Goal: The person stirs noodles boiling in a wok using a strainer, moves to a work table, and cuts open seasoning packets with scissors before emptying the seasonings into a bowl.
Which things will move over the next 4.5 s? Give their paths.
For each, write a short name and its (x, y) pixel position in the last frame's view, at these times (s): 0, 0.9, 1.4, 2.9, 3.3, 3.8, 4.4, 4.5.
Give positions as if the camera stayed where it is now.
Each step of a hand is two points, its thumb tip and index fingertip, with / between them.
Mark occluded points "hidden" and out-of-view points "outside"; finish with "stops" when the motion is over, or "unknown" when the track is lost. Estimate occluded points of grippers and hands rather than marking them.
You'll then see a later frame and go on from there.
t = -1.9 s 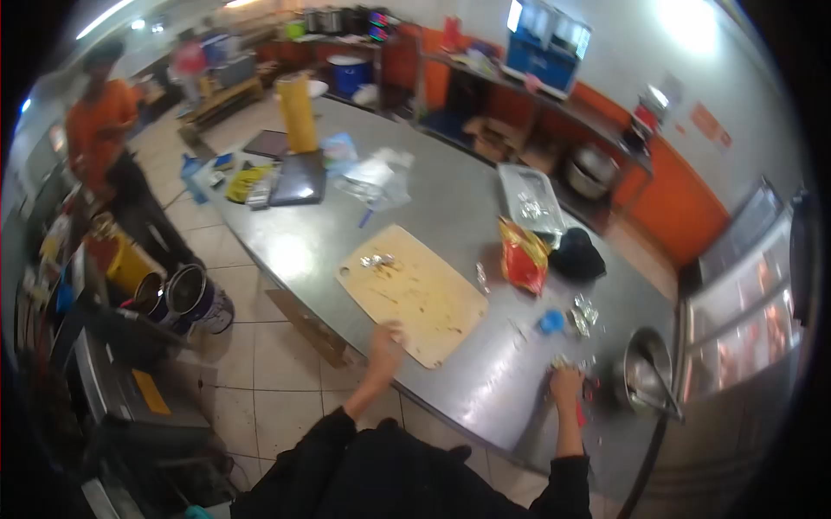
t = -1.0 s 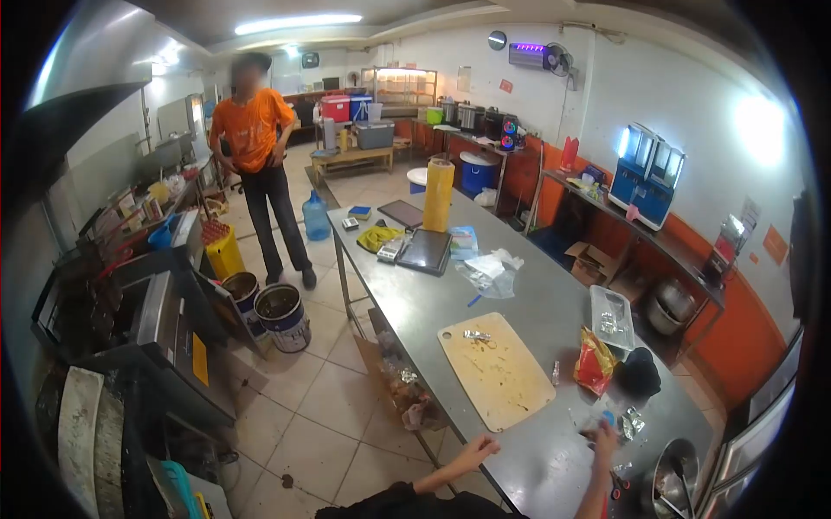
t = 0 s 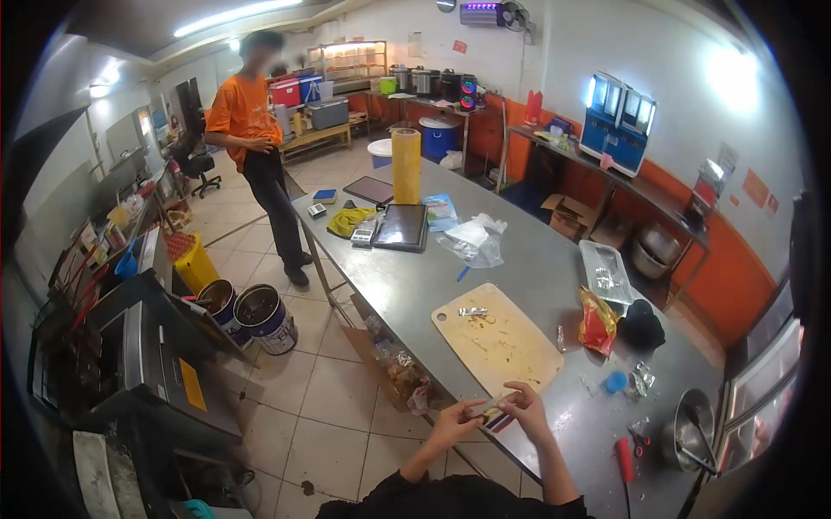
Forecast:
clear multi-compartment seasoning packet: (495, 415) (489, 431) (485, 438) (556, 469) (565, 470) (585, 471) (594, 489) (593, 485)
left hand: (479, 419)/(481, 402) (486, 418)/(492, 423) (487, 421)/(491, 428) (548, 456)/(555, 455) (561, 459)/(565, 458) (584, 463)/(581, 465) (598, 473)/(596, 471) (597, 472)/(594, 470)
right hand: (500, 406)/(502, 392) (496, 419)/(486, 421) (491, 422)/(481, 426) (567, 455)/(552, 458) (580, 458)/(566, 462) (599, 455)/(590, 461) (601, 478)/(598, 475) (598, 477)/(596, 475)

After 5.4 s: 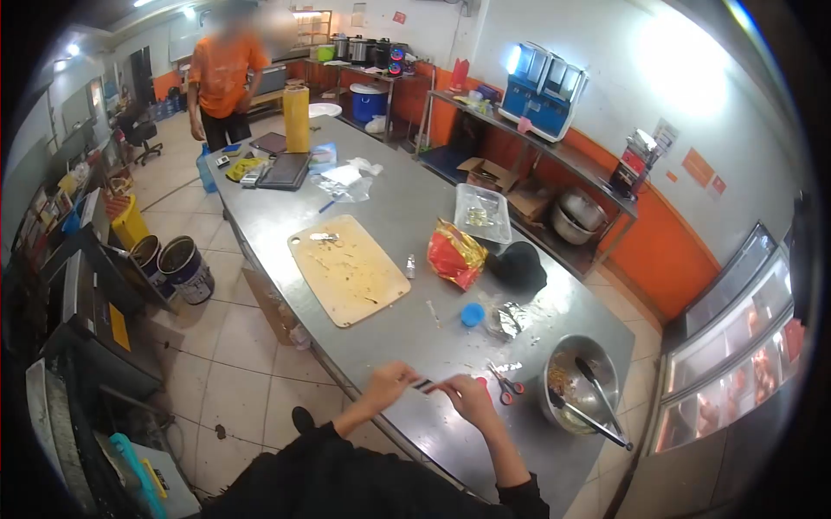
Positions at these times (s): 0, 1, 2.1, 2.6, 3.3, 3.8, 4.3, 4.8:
clear multi-compartment seasoning packet: (425, 385) (417, 392) (393, 330) (442, 317) (438, 320) stops
scissors with red and black handles: (505, 384) (505, 384) (508, 373) (481, 368) (480, 360) (479, 358) (476, 349) (471, 345)
left hand: (415, 377)/(411, 376) (400, 388)/(406, 388) (398, 334)/(395, 315) (443, 323)/(439, 298) (440, 328)/(434, 303) stops
right hand: (444, 390)/(445, 387) (433, 395)/(435, 392) (497, 386)/(504, 374) (467, 396)/(478, 366) (476, 393)/(483, 361) (476, 385)/(483, 362) (468, 375)/(482, 363) (471, 369)/(480, 354)

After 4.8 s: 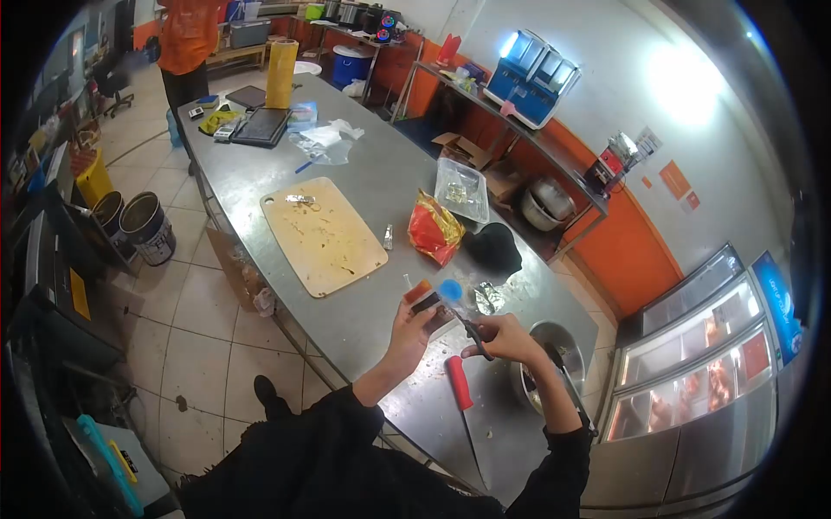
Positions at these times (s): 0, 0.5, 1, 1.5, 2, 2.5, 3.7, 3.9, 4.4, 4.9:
clear multi-compartment seasoning packet: (427, 304) (431, 303) (434, 304) (434, 304) (434, 304) (433, 321) (556, 365) stops
scissors with red and black handles: (467, 327) (470, 324) (469, 319) (465, 313) (462, 308) (463, 313) (491, 362) stops
left hand: (432, 310)/(425, 286) (435, 308)/(427, 286) (438, 308)/(431, 286) (438, 308)/(432, 286) (438, 310)/(432, 290) (437, 328)/(435, 310) (553, 356)/(562, 353) (550, 353)/(554, 347) (558, 357)/(558, 355) (555, 368)/(557, 364)
right hand: (466, 352)/(472, 337) (466, 347)/(480, 336) (465, 342)/(478, 330) (462, 338)/(476, 326) (456, 330)/(470, 321) (457, 327)/(466, 331) (563, 367)/(564, 365) stops

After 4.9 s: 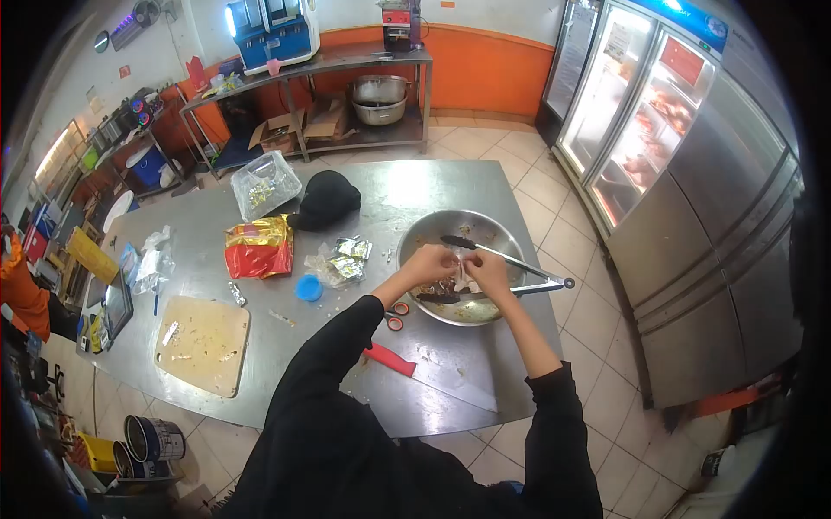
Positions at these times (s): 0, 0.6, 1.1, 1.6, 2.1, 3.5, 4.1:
clear multi-compartment seasoning packet: (460, 269) (456, 270) (458, 270) (453, 261) (445, 269) (459, 262) (404, 285)
left hand: (454, 269)/(454, 261) (454, 264)/(450, 260) (454, 269)/(453, 263) (448, 255)/(446, 252) (441, 257)/(439, 253) (449, 259)/(451, 254) (393, 297)/(401, 292)
right hand: (467, 262)/(467, 258) (463, 264)/(465, 259) (463, 269)/(461, 256) (463, 258)/(461, 253) (456, 258)/(455, 256) (468, 259)/(469, 257) (409, 271)/(409, 269)

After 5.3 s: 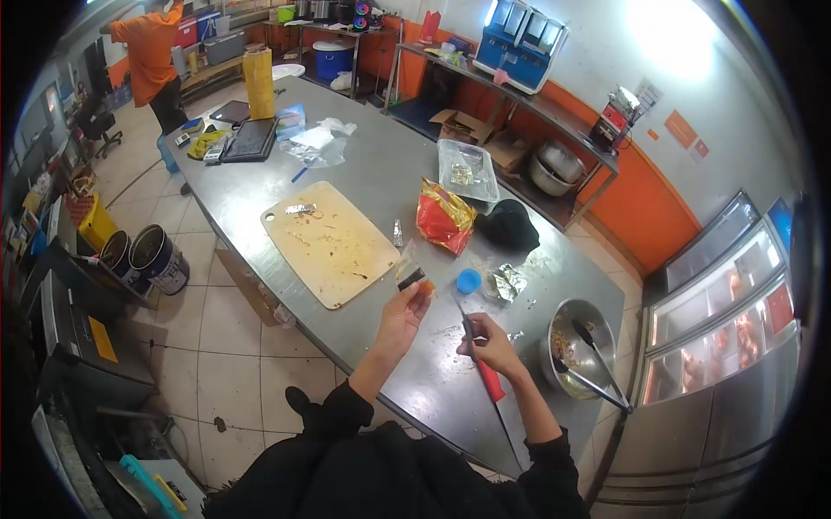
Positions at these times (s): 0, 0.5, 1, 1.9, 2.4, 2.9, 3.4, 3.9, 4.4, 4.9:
clear multi-compartment seasoning packet: (412, 275) (350, 270) (293, 265) (196, 223) (207, 218) (211, 220) (208, 222) (229, 214) (454, 238) (579, 324)
scissors with red and black handles: (467, 328) (422, 307) (334, 285) (214, 226) (218, 218) (220, 216) (225, 223) (404, 268) (424, 314) (424, 314)
right hand: (459, 348)/(467, 322) (421, 328)/(421, 301) (334, 302)/(332, 286) (206, 234)/(215, 230) (211, 227)/(220, 224) (213, 223)/(223, 222) (220, 229)/(225, 229) (388, 278)/(406, 274) (453, 326)/(460, 323) (604, 363)/(608, 357)

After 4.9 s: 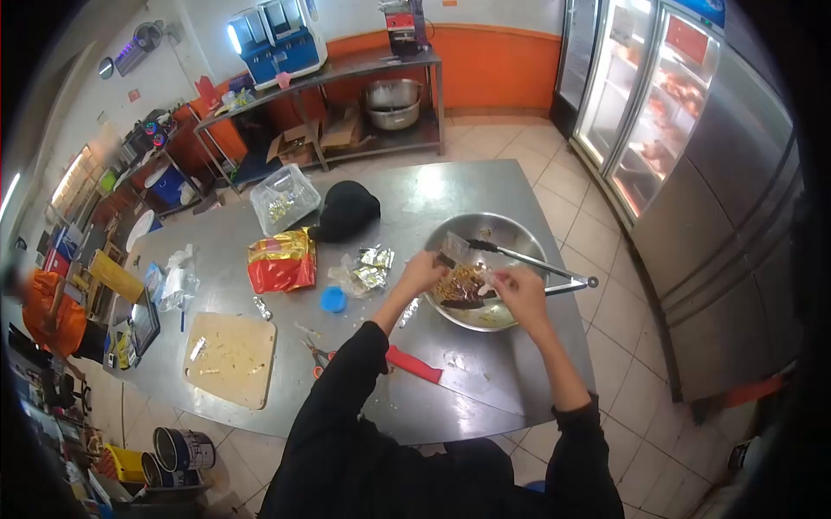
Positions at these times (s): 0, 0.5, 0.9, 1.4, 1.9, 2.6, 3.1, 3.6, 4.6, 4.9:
clear multi-compartment seasoning packet: (449, 256) (464, 252) (468, 258) (471, 258) (472, 260) (475, 263) (475, 257) (476, 259) (465, 262) (405, 250)
left hand: (442, 268)/(441, 266) (453, 260)/(455, 251) (461, 261)/(459, 258) (462, 264)/(464, 258) (467, 265)/(466, 258) (472, 270)/(469, 259) (468, 268)/(474, 249) (470, 268)/(475, 249) (469, 272)/(466, 269) (392, 256)/(397, 253)
right hand: (497, 282)/(497, 271) (475, 263)/(473, 253) (479, 260)/(477, 256) (476, 261)/(476, 257) (480, 264)/(479, 258) (481, 266)/(475, 256) (480, 271)/(477, 265) (476, 275)/(474, 267) (474, 275)/(467, 253) (474, 257)/(476, 220)

